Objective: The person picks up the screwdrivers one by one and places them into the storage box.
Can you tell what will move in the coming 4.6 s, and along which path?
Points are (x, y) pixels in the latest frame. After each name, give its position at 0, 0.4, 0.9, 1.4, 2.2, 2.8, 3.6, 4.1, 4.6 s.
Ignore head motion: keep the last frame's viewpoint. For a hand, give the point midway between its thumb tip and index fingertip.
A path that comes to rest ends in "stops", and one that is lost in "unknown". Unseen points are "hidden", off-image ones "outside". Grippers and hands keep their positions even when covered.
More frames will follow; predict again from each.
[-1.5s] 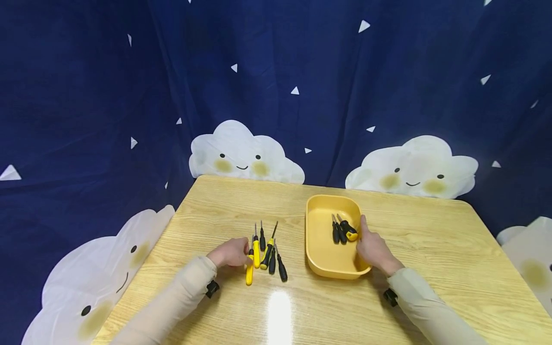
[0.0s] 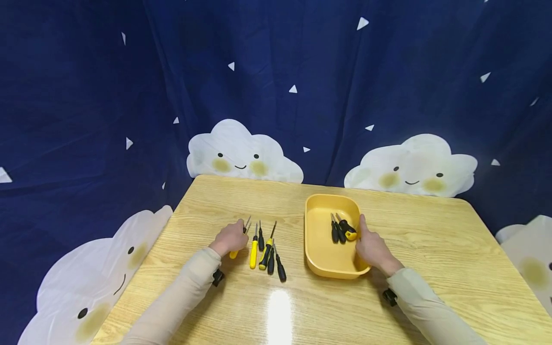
yellow-handled screwdriver: (238, 245) (247, 237) (264, 232) (289, 226) (314, 215) (328, 219) (336, 227) (337, 228) (336, 232)
left hand: (247, 233) (256, 226) (274, 220) (296, 214) (319, 203) (332, 208) (340, 218) stops

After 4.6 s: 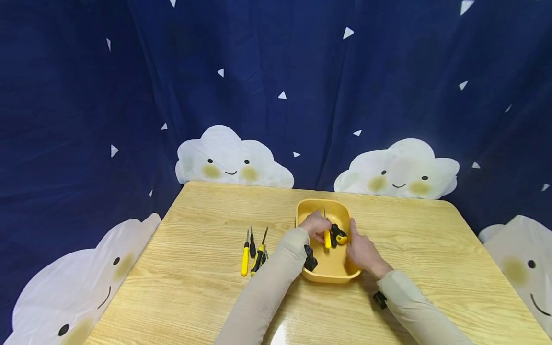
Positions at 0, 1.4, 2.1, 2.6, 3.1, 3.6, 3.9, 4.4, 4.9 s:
left hand: (331, 225) (325, 211) (304, 205) (283, 211) (267, 223) (255, 240) (252, 248) (251, 254) (246, 252)

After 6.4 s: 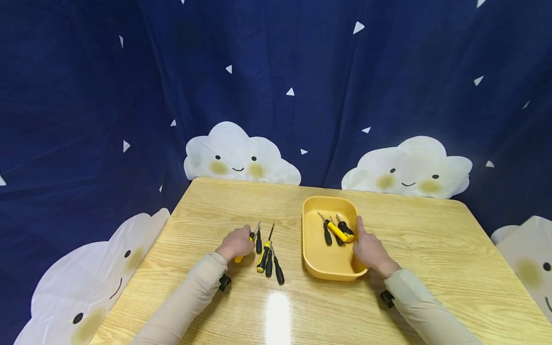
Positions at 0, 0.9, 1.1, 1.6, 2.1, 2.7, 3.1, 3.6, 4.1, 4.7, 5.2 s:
yellow-handled screwdriver: (245, 247) (259, 236) (266, 233) (283, 225) (300, 219) (319, 214) (325, 220) (330, 227) (330, 229) (332, 231) (335, 231)
left hand: (254, 239) (269, 227) (276, 223) (291, 215) (308, 207) (326, 205) (331, 210) (336, 219) stops

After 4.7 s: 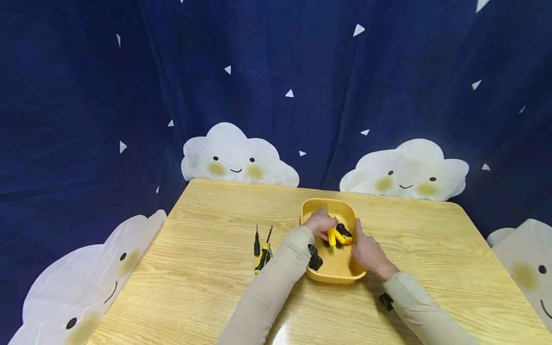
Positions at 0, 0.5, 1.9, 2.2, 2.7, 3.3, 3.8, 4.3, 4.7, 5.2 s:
yellow-handled screwdriver: (331, 233) (334, 233) (315, 234) stops
left hand: (334, 222) (336, 223) (320, 208) (307, 206) (289, 210) (268, 221) (258, 233) (258, 236) stops

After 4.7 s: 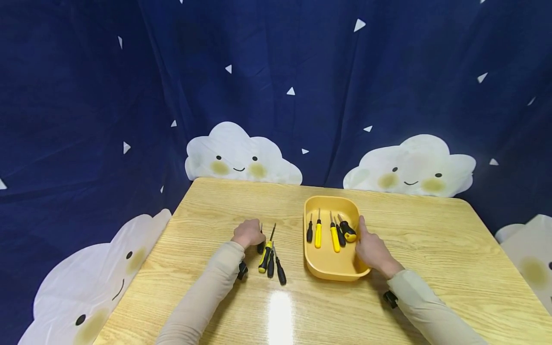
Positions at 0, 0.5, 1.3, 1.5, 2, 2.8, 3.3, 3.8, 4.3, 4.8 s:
small black screwdriver: (260, 243) (258, 243) (254, 238) (253, 237) (256, 232) (274, 224) (293, 217) (306, 217) (318, 219) (325, 220)
left hand: (262, 236) (262, 236) (260, 231) (261, 225) (265, 221) (282, 212) (300, 206) (314, 206) (324, 207) (331, 208)

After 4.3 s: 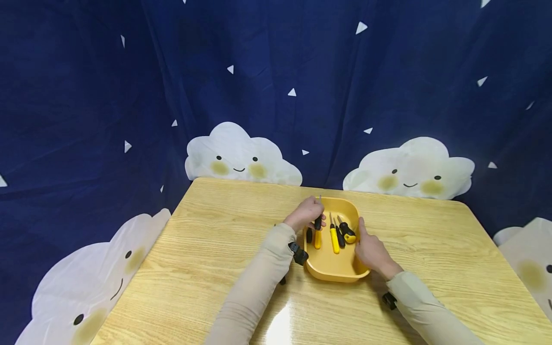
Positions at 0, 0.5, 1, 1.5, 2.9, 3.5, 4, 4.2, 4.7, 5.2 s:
small black screwdriver: (318, 219) (325, 221) (329, 222) (334, 227) (340, 238) stops
left hand: (324, 208) (331, 209) (335, 214) (339, 220) (342, 226) (343, 227) (341, 219) (340, 216) (325, 208) (301, 210)

